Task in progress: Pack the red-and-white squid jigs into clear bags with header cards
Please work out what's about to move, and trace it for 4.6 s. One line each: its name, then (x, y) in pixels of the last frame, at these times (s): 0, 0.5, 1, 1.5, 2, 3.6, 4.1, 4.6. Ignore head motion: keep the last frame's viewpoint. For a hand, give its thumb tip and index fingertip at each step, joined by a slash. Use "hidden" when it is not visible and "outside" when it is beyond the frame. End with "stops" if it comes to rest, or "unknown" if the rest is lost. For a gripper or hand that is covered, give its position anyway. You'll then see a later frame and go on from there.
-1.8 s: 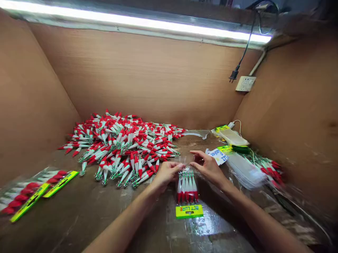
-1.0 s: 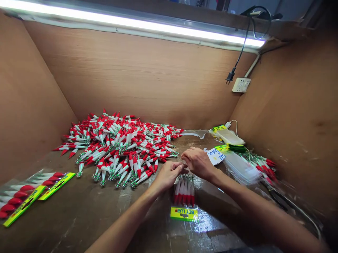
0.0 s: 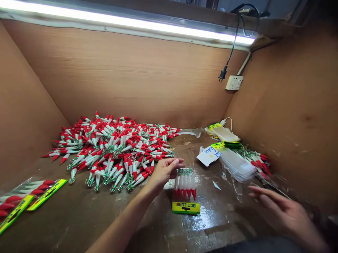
clear bag of squid jigs with yellow header: (185, 190) (179, 199) (180, 201) (179, 205) (182, 209) hidden hidden hidden
white card sleeve with blue lettering: (209, 155) (209, 155) (209, 155) (209, 155) (209, 155) (194, 175) (180, 196) (181, 188)
left hand: (181, 160)/(184, 162) (178, 171)/(178, 170) (177, 176)/(178, 177) (176, 180)/(178, 179) (182, 199)/(185, 181) unknown

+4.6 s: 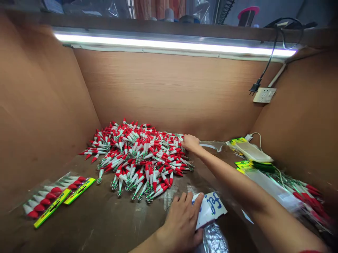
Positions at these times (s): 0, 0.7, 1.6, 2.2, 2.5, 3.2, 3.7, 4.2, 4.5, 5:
white card sleeve with blue lettering: (207, 209) (199, 203) (200, 212) (205, 203) (205, 203) (199, 202) (195, 205) (199, 207) (201, 206) (198, 203)
red-and-white squid jig: hidden (200, 152) (202, 183) (215, 172) (218, 167) hidden hidden (206, 213) stops
red-and-white squid jig: hidden (195, 151) (194, 183) (190, 177) (190, 177) (190, 177) (190, 177) (204, 176) (213, 175) (204, 199)
left hand: (206, 233)/(203, 195) (199, 220)/(195, 187) (197, 187)/(198, 194) (205, 216)/(196, 188) (199, 219)/(199, 191) (194, 215)/(197, 188) (194, 219)/(195, 189) (197, 221)/(196, 191) (196, 220)/(197, 190) (196, 217)/(197, 188)
right hand: (183, 142)/(185, 141) (200, 153)/(201, 158) (204, 191)/(203, 192) (218, 176)/(217, 177) (225, 174)/(220, 174) (207, 207)/(205, 209) (208, 218)/(205, 216) (189, 182)/(183, 180) (215, 177)/(215, 171) (207, 202)/(204, 201)

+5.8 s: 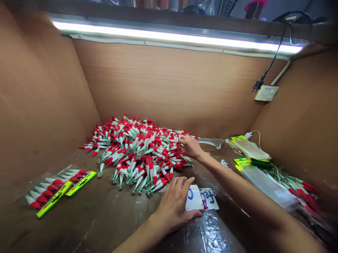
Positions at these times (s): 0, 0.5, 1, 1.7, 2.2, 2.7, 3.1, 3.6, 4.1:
white card sleeve with blue lettering: (198, 199) (196, 199) (196, 199) (198, 197) (192, 196) (194, 196) (193, 197) (195, 194) (196, 198)
red-and-white squid jig: hidden hidden hidden (214, 180) (208, 186) (201, 193) stops
red-and-white squid jig: hidden hidden hidden hidden hidden hidden hidden (208, 158) (200, 156)
red-and-white squid jig: hidden hidden hidden hidden hidden hidden hidden (210, 182) (190, 177)
left hand: (200, 216)/(195, 179) (201, 213)/(194, 178) (200, 213)/(194, 179) (187, 213)/(191, 182) (187, 212)/(190, 180) (193, 203)/(187, 169) (192, 196)/(185, 167) (193, 199)/(188, 174) (193, 186)/(193, 178)
right hand: (181, 144)/(179, 144) (179, 139)/(172, 138) (182, 138)/(179, 139) (220, 185)/(218, 186) (199, 195)/(199, 200) (188, 143)/(185, 141) (181, 136)/(180, 136) (211, 164)/(206, 162) (200, 163)/(198, 160)

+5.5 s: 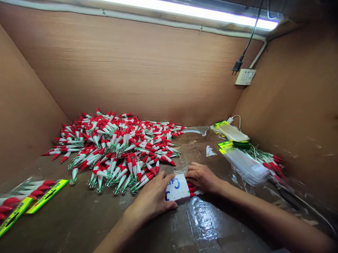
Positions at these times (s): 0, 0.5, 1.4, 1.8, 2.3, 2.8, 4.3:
white card sleeve with blue lettering: (180, 188) (180, 188) (181, 187) (188, 185) stops
red-and-white squid jig: hidden (173, 162) (189, 178) hidden hidden hidden hidden
clear bag with yellow header: hidden hidden hidden hidden hidden (193, 171) (177, 190)
left hand: (175, 206)/(177, 176) (174, 206)/(176, 176) (175, 204)/(177, 176) (179, 199)/(179, 171) (178, 186)/(181, 169) (185, 194)/(175, 159) (179, 177)/(176, 183)
right hand: (186, 181)/(185, 183) (174, 164)/(175, 164) (190, 177)/(190, 177) (221, 159)/(221, 157) (238, 158)/(239, 160) (205, 176)/(205, 179) outside/(258, 240)

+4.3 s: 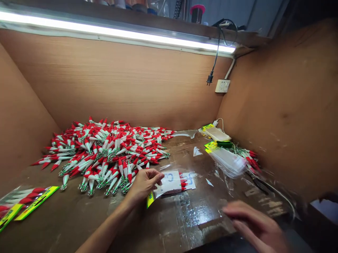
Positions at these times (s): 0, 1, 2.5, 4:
white card sleeve with blue lettering: (174, 182) (171, 185) (213, 188) (198, 197)
clear bag with yellow header: (163, 186) (151, 175) (164, 171) (156, 189)
left hand: (165, 173)/(162, 180) (152, 165)/(152, 168) (158, 175)/(159, 174) (186, 206)/(182, 196)
right hand: (234, 224)/(225, 216) (163, 207)/(160, 176) (212, 202)/(212, 196) (204, 215)/(196, 176)

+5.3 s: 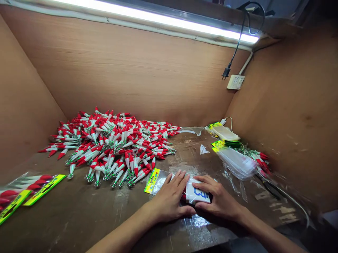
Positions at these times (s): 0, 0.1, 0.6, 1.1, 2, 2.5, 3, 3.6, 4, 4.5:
white card sleeve with blue lettering: (196, 191) (194, 189) (188, 156) (179, 149) (205, 128) (207, 148) stops
clear bag with yellow header: (165, 184) (163, 185) (170, 175) (179, 163) (178, 169) (180, 163) (183, 154) (180, 165) (185, 166) (186, 168)
left hand: (193, 216)/(191, 177) (195, 215)/(192, 174) (192, 173)/(197, 156) (177, 152)/(190, 148) (178, 165)/(184, 148) (180, 158)/(181, 140) (183, 152)/(179, 152) (184, 147)/(182, 151) (191, 159)/(189, 156) (189, 150)/(188, 154)
right hand: (199, 206)/(192, 187) (198, 202)/(190, 184) (186, 158)/(181, 148) (176, 139)/(172, 133) (206, 117)/(207, 113) (182, 164)/(182, 165) (186, 157)/(183, 157) (188, 151)/(185, 151) (192, 150)/(191, 154) (191, 151)/(190, 155)

